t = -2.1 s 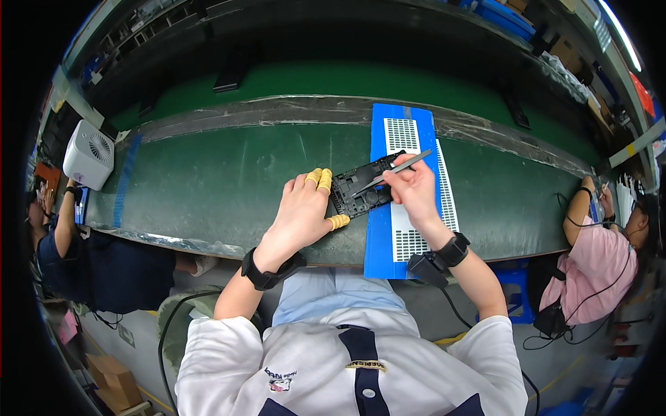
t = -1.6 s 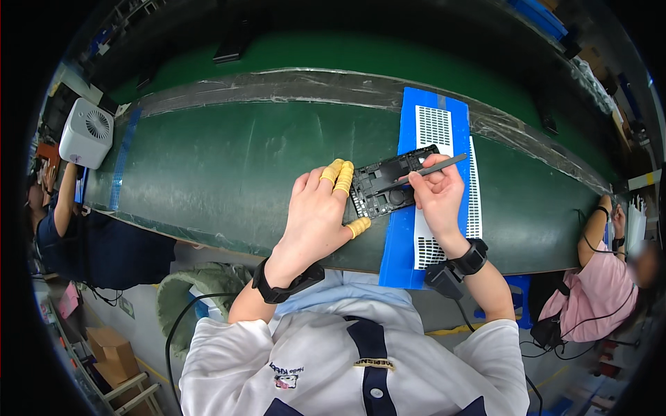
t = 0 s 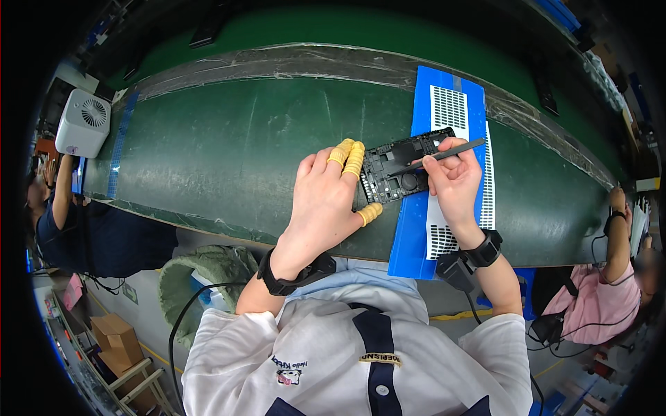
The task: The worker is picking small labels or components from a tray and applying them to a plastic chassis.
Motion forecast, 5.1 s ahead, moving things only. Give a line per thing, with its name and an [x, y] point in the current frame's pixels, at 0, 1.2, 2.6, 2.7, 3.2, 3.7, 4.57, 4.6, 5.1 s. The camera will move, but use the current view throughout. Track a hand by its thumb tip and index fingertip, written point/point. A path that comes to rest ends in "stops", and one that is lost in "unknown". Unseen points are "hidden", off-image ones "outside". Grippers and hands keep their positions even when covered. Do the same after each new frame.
black plastic chassis: hidden [377, 159] [254, 142] [252, 135] [219, 79] outside [270, 12] stops
black plastic chassis: [545, 92] [545, 92] [545, 92] [545, 92] [545, 92] [545, 92] [422, 51] [417, 64] [390, 169]
black tweezers: [437, 157] [508, 136] [470, 121] [471, 121] [473, 118] [474, 119] [486, 121] [483, 119] [495, 117]
right hand: [428, 159]/[442, 145] [513, 133]/[514, 126] [471, 118]/[478, 112] [470, 120]/[479, 114] [472, 116]/[481, 111] [473, 117]/[481, 113] [484, 116]/[494, 116] [487, 117]/[496, 117] [501, 113]/[508, 112]

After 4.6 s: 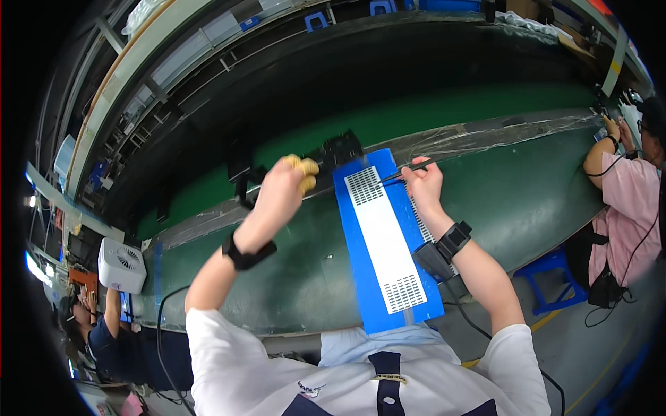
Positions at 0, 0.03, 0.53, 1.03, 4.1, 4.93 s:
black plastic chassis: [307, 166] [303, 182] [327, 265] [316, 272] [322, 267] [324, 266]
black tweezers: [406, 172] [403, 172] [404, 166] [354, 226] stops
left hand: [313, 178]/[316, 167] [311, 197]/[314, 186] [339, 281]/[322, 241] [329, 292]/[309, 255] [328, 290]/[310, 254] [331, 290]/[327, 265]
right hand: [401, 169]/[411, 162] [404, 168]/[413, 161] [404, 160]/[414, 153] [350, 232]/[352, 217] [352, 227]/[350, 214] [355, 220]/[356, 206]

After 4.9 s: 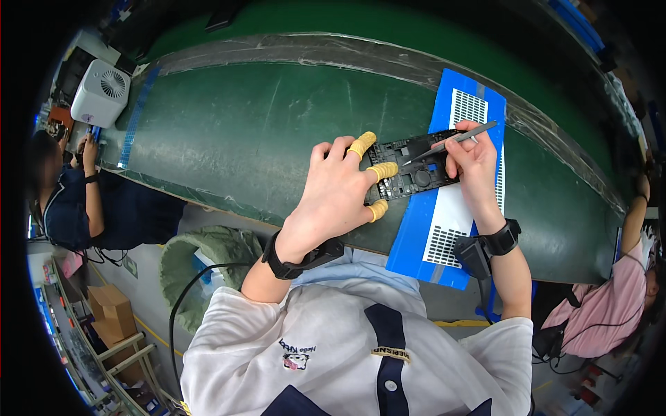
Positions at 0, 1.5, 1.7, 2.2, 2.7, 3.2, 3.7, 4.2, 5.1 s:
black plastic chassis: [390, 170] [404, 172] [405, 169] [292, 112] [301, 127] [300, 84] outside [267, 0] [267, 0]
black tweezers: [447, 144] [508, 125] [513, 122] [502, 126] [498, 125] [498, 125] [492, 128] [501, 120] [532, 145]
left hand: [376, 200]/[389, 169] [347, 214]/[318, 147] [350, 213]/[316, 143] [326, 114]/[336, 28] [288, 171]/[285, 93] [270, 139]/[242, 69] outside [395, 236]/[442, 189] [343, 49]/[363, 42]
right hand: [450, 140]/[457, 126] [513, 124]/[518, 118] [519, 118]/[523, 118] [508, 120]/[513, 119] [502, 120]/[508, 119] [500, 121]/[508, 119] [494, 126]/[502, 122] [503, 117]/[508, 116] [533, 142]/[538, 140]

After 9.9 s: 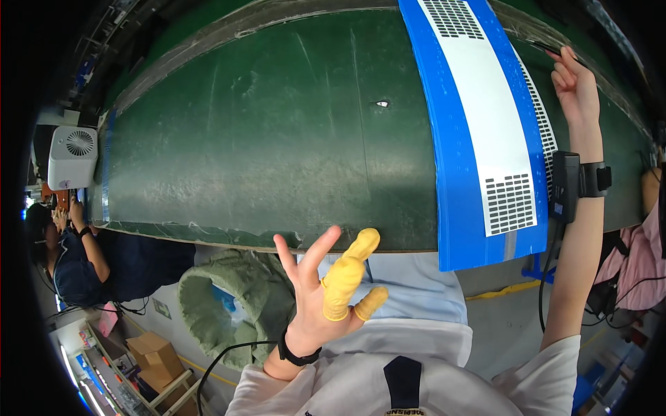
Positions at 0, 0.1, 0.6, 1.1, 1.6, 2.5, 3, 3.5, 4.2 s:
left hand: [383, 283]/[364, 247] [384, 281]/[366, 247] [386, 289]/[343, 243] [372, 314]/[287, 250] [347, 322]/[269, 223] [394, 310]/[370, 288] [400, 297]/[367, 247] [392, 313]/[396, 288] [351, 338]/[338, 266]

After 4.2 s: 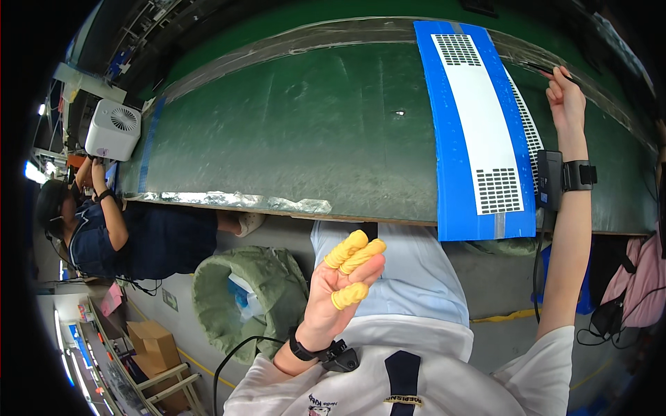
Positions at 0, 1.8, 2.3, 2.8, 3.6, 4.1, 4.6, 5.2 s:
left hand: [362, 292]/[358, 233] [406, 267]/[400, 219] [391, 246]/[396, 218] [385, 231]/[387, 218] [402, 226]/[316, 189] [368, 212]/[314, 190] [383, 250]/[370, 217] [383, 253]/[385, 218]

